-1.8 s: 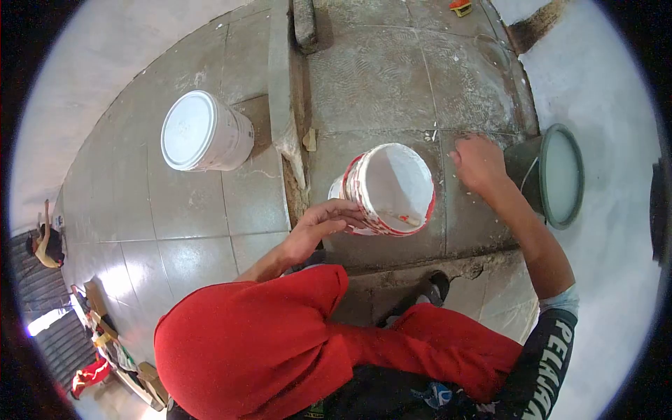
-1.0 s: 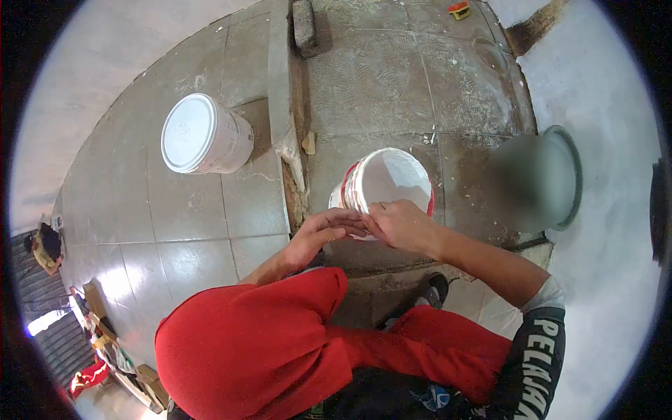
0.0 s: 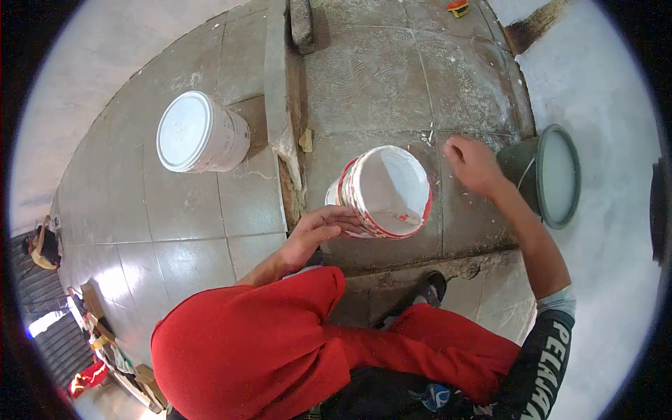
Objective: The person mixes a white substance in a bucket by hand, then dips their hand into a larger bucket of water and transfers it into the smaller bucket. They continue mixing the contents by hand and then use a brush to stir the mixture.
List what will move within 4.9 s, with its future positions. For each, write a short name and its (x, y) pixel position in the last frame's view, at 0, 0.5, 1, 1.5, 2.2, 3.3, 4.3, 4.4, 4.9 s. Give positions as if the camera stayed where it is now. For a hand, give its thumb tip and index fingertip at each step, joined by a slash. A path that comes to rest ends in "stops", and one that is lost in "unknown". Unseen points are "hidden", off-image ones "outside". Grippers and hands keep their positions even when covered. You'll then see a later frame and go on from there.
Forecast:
left hand: (339, 227)/(356, 210) (344, 230)/(361, 214) (346, 234)/(364, 217) (344, 235)/(365, 219) (338, 234)/(357, 223) (341, 236)/(362, 224) (345, 241)/(361, 236) (342, 238)/(360, 233) (339, 235)/(358, 230)
right hand: (451, 146)/(453, 146) (478, 151)/(480, 141) (374, 205)/(389, 204) (363, 208)/(375, 207) (361, 205)/(370, 211) (353, 203)/(370, 202) (358, 213)/(364, 219) (366, 200)/(373, 208) (467, 145)/(473, 149)

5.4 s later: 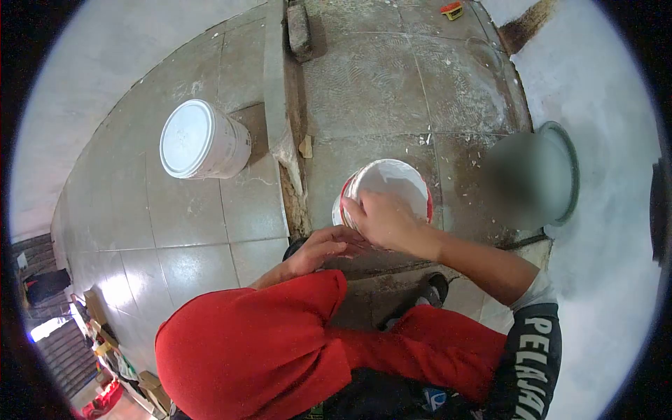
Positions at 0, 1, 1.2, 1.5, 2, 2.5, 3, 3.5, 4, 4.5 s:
small white paint bucket with red rim: (384, 205) (368, 218) stops
left hand: (343, 241)/(361, 235) (316, 215)/(326, 222) (311, 217)/(322, 220) (314, 227)/(323, 225) (320, 231)/(323, 227) (325, 233)/(326, 225) stops
right hand: (350, 200)/(369, 212) (357, 207)/(362, 215) (438, 142)/(443, 143) (417, 164)/(434, 165) (325, 194)/(340, 209) (330, 198)/(336, 207) (390, 195)/(384, 200) (365, 182)/(378, 198) (336, 180)/(342, 205) (339, 178)/(342, 201)

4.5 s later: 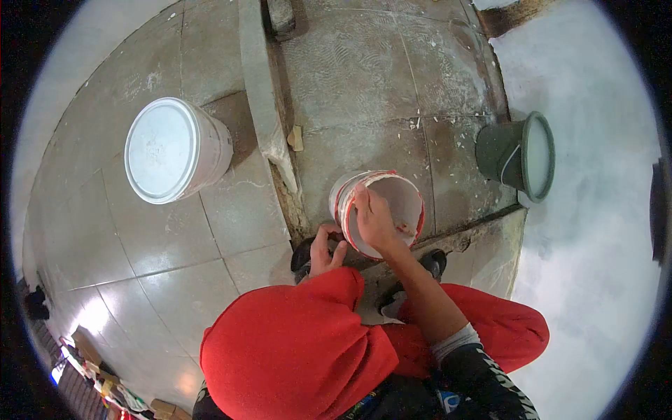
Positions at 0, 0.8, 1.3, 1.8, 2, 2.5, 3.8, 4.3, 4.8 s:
right hand: (362, 182)/(361, 203) (389, 186)/(390, 207) (368, 172)/(362, 195) (377, 177)/(366, 197) (460, 156)/(449, 167) (381, 172)/(376, 199) (385, 173)/(376, 191) (469, 158)/(473, 172) (392, 163)/(381, 181)

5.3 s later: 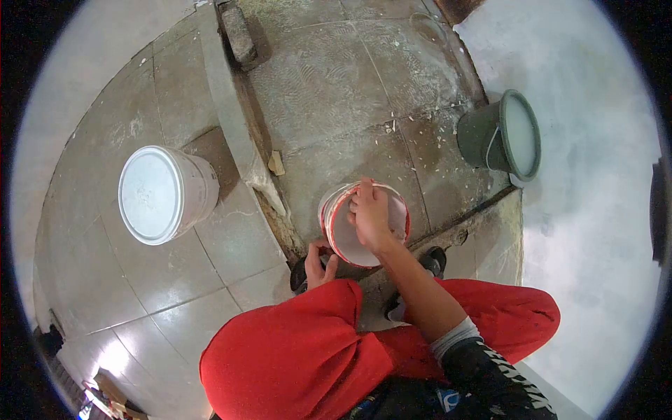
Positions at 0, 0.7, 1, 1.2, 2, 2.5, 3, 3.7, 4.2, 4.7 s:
right hand: (363, 175)/(359, 194) (368, 177)/(362, 198) (378, 178)/(368, 197) (429, 159)/(417, 177) (377, 174)/(361, 191) (374, 176)/(366, 193) (393, 172)/(381, 190) (387, 177)/(373, 193) (380, 177)/(368, 192) (435, 158)/(429, 169)

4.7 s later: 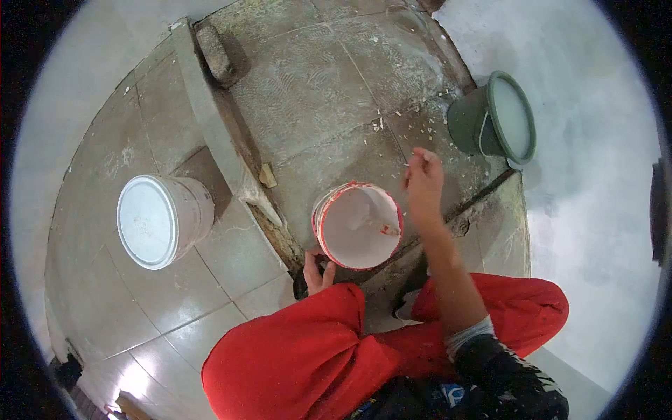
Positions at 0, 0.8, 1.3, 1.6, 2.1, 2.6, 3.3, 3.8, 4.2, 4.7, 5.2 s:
right hand: (422, 153)/(417, 165) (380, 176)/(365, 186) (379, 178)/(366, 192) (382, 180)/(368, 192) (446, 142)/(441, 149) (389, 184)/(375, 190) (390, 185)/(376, 180) (420, 167)/(410, 182) (393, 184)/(383, 199) (389, 188)/(396, 180) (383, 189)/(387, 188)

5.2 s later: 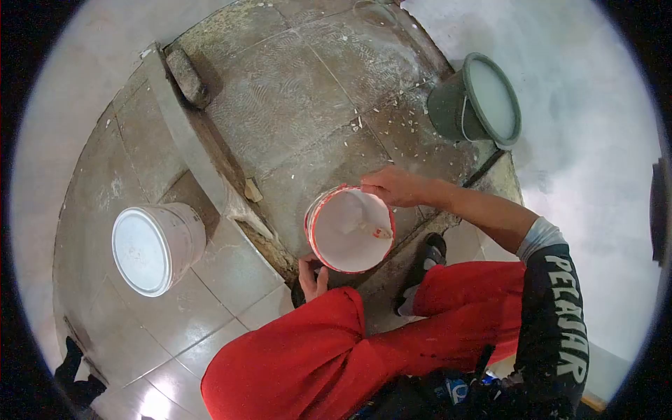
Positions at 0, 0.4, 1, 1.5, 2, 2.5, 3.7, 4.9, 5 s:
left hand: (322, 264)/(318, 255) (323, 265)/(317, 256) (323, 264)/(317, 255) (321, 267)/(316, 257) (320, 268)/(315, 257) (323, 267)/(318, 256) (321, 266)/(317, 255) (315, 275)/(312, 270) (316, 275)/(313, 271)
right hand: (365, 190)/(369, 188) (384, 169)/(387, 168) (376, 193)/(376, 187) (388, 158)/(389, 159) (369, 197)/(372, 184) (372, 195)/(374, 187) (471, 139)/(478, 146) (493, 87)/(498, 76) (485, 82)/(490, 71)

